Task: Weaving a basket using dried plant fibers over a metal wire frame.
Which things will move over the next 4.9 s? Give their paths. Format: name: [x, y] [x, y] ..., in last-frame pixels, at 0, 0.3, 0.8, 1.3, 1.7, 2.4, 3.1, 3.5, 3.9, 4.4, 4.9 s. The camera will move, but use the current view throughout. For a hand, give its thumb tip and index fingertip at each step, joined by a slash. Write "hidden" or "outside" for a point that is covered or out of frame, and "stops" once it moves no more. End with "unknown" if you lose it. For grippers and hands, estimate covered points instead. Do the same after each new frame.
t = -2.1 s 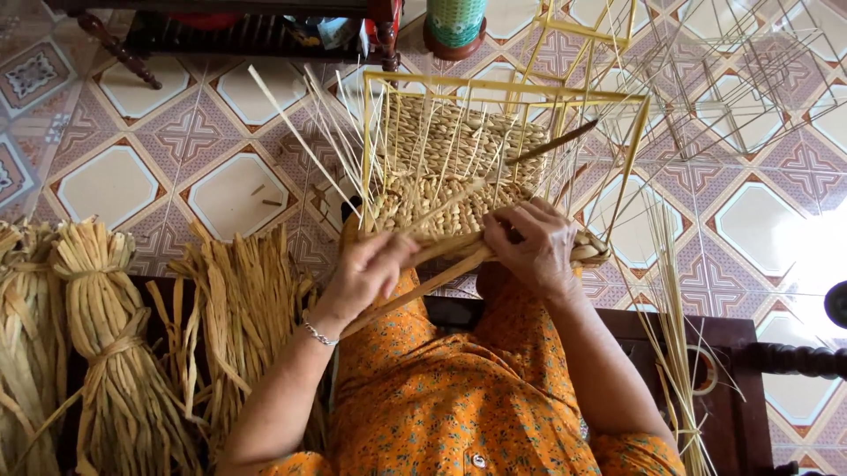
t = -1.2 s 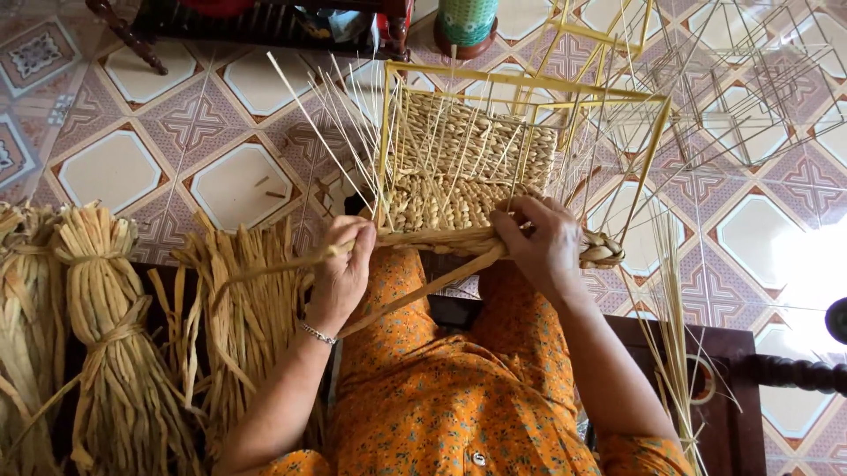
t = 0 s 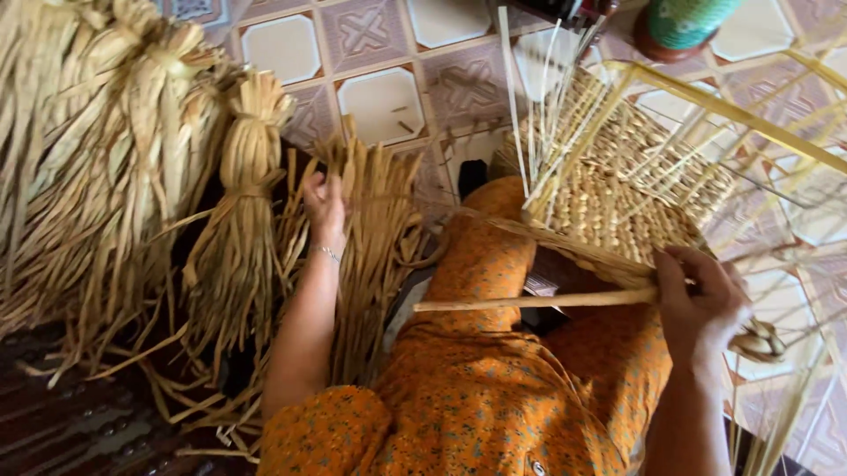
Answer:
partly woven basket on yellow wire frame: [648, 212] [652, 211] [661, 207] [684, 225] [693, 230] [705, 242] [688, 243] [726, 256] [692, 228] [690, 231] [684, 229]
black scissors: hidden hidden hidden hidden hidden outside outside outside outside outside [814, 433]
dried fiber strand: hidden [343, 196] [400, 169] [533, 240] [579, 268] [657, 312] [668, 332] [680, 348] [654, 336] [640, 318] [641, 316]
left hand: [336, 176]/[324, 176] [346, 166]/[339, 171] [394, 164]/[403, 156] [521, 248]/[529, 232] [549, 275]/[548, 271] [680, 333]/[695, 321] [706, 348]/[699, 335] [727, 326]/[726, 329] [692, 309]/[691, 312] [673, 291]/[676, 287] [664, 284]/[669, 287]
right hand: [664, 259]/[672, 256] [667, 260]/[672, 255] [671, 272]/[690, 256] [651, 282]/[672, 258] [706, 296]/[702, 285] [690, 339]/[692, 333] [775, 426]/[770, 414] outside outside outside [652, 414]/[721, 385]

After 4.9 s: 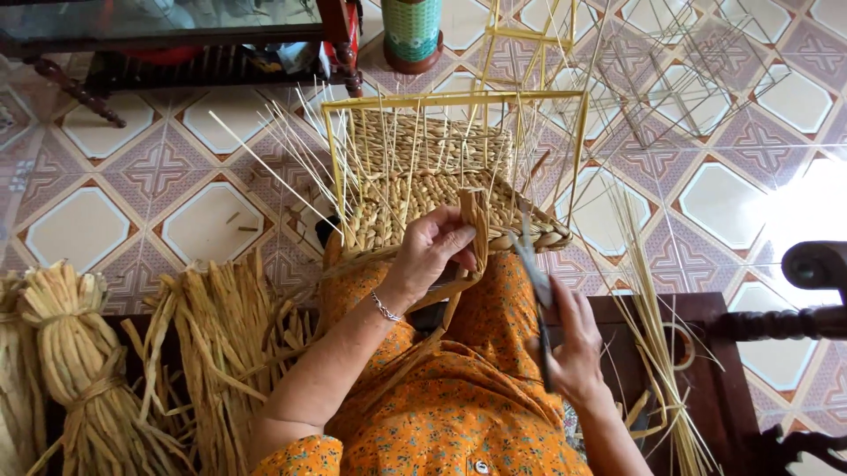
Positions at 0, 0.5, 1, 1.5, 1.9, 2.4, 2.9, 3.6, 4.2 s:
black scissors: [540, 294] [497, 280] [500, 284] [568, 296] [611, 345] [598, 367] [593, 379] [576, 414] [576, 414]
dried fiber strand: [472, 264] [470, 273] [472, 286] [448, 289] [390, 264] [386, 261] [377, 263] hidden hidden
left hand: [469, 231]/[476, 230] [464, 234]/[470, 230] [467, 243]/[474, 249] [450, 230]/[456, 239] [443, 234]/[442, 227] [455, 243]/[449, 239] [439, 248]/[447, 237] [420, 255]/[422, 245] [413, 271]/[410, 269]
right hand: [527, 332]/[559, 275] [483, 318]/[511, 261] [487, 319]/[511, 268] [583, 293]/[564, 297] [598, 358]/[622, 351] [597, 396]/[618, 371] [475, 258]/[468, 248] [454, 244]/[438, 226] [450, 243]/[446, 230]

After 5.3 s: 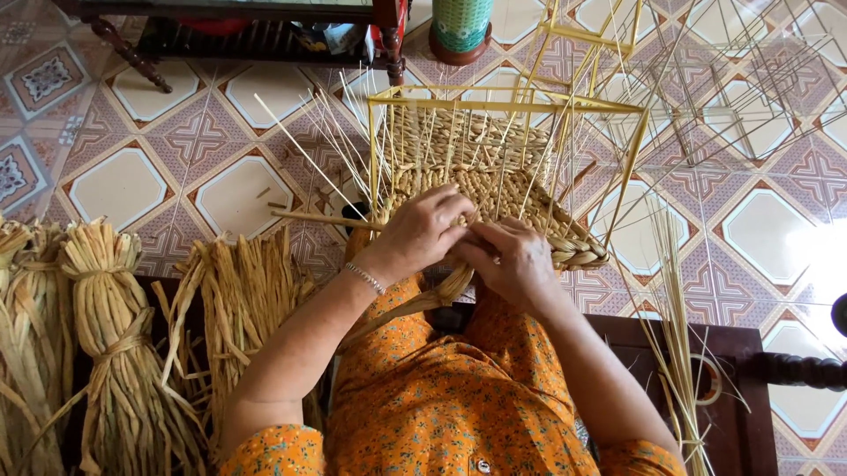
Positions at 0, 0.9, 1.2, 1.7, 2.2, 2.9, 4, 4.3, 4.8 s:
left hand: [471, 230]/[467, 220] [412, 265]/[409, 268] [424, 262]/[417, 257] [402, 277]/[395, 270] [398, 266]/[400, 259] [443, 249]/[430, 239] [441, 273]/[435, 280] [445, 229]/[437, 231] [409, 238]/[404, 235]
right hand: [460, 251]/[468, 238] [474, 231]/[480, 240] [473, 229]/[479, 237] [473, 227]/[484, 234] [466, 230]/[465, 231] [459, 248]/[457, 240] [459, 228]/[461, 225] [448, 251]/[457, 236] [459, 231]/[464, 232]

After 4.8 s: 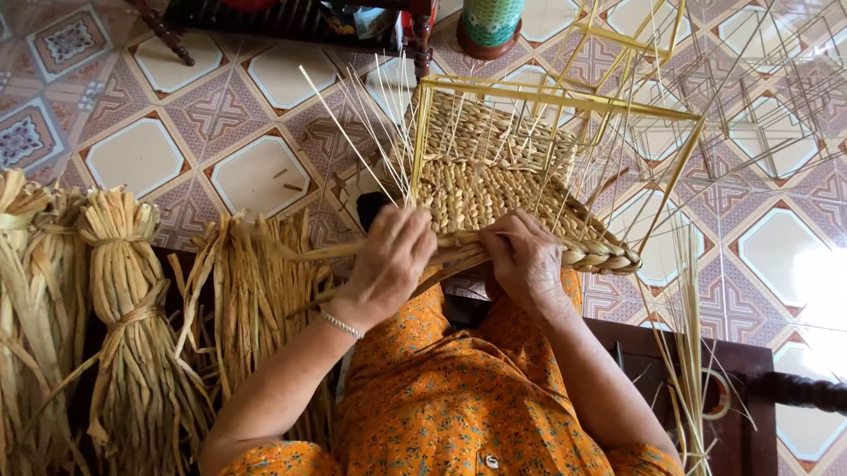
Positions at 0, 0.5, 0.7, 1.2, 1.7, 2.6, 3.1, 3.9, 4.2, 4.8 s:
left hand: [434, 233]/[429, 229] [418, 242]/[412, 240] [447, 285]/[425, 254] [413, 229]/[413, 222] [444, 219]/[445, 211] [423, 257]/[452, 257] [412, 236]/[415, 221] [414, 255]/[403, 253] [396, 272]/[399, 271] [413, 229]/[407, 215]
right hand: [485, 230]/[490, 232] [483, 225]/[490, 228] [476, 222]/[514, 189] [456, 251]/[454, 226] [475, 232]/[477, 225] [467, 221]/[473, 217] [449, 243]/[453, 229] [452, 219]/[475, 193] [445, 216]/[466, 201] [444, 230]/[442, 225]

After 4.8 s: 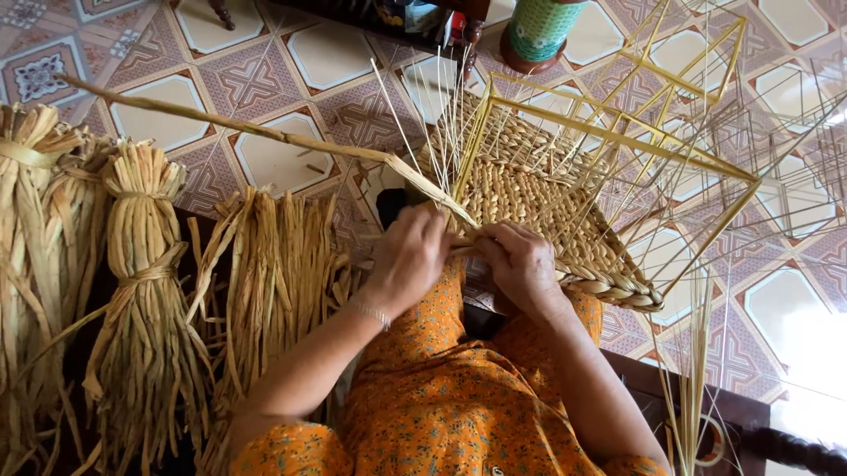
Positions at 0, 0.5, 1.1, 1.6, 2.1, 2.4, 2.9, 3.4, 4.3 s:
left hand: [447, 231]/[444, 216] [466, 264]/[462, 268] [438, 239]/[431, 239] [452, 256]/[436, 243] [419, 265]/[410, 261] [426, 257]/[417, 252] [465, 235]/[458, 236] [460, 213]/[474, 201] [432, 222]/[439, 212]
right hand: [481, 237]/[479, 232] [477, 233]/[479, 224] [477, 228]/[484, 241] [477, 231]/[505, 211] [473, 237]/[490, 209] [472, 258]/[462, 238] [472, 234]/[473, 230] [474, 230]/[474, 223] [474, 227]/[473, 219]

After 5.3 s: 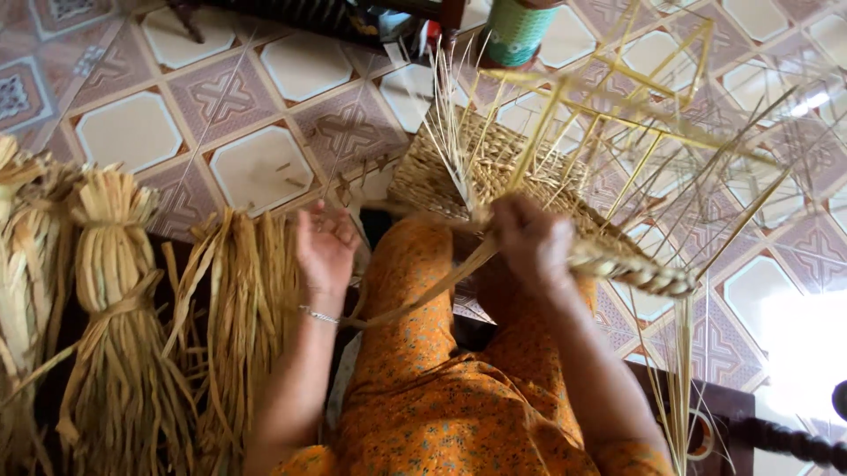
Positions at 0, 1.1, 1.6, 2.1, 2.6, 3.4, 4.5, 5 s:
partly woven basket on yellow wire frame: [609, 192] [527, 176] [519, 177] [530, 178] [531, 177] [527, 176] [525, 177] [520, 175]
left hand: [309, 209]/[326, 206] [401, 181]/[388, 169] [618, 285]/[630, 241] [618, 264]/[623, 257] [605, 288]/[613, 282] [636, 237]/[632, 226] [566, 221]/[558, 231] [568, 250]/[559, 253]
right hand: [500, 201]/[497, 204] [663, 237]/[659, 229] [670, 249]/[670, 245] [661, 282]/[662, 261] [668, 269]/[671, 248] [650, 260]/[644, 255] [649, 256]/[649, 247] [640, 246]/[642, 247]

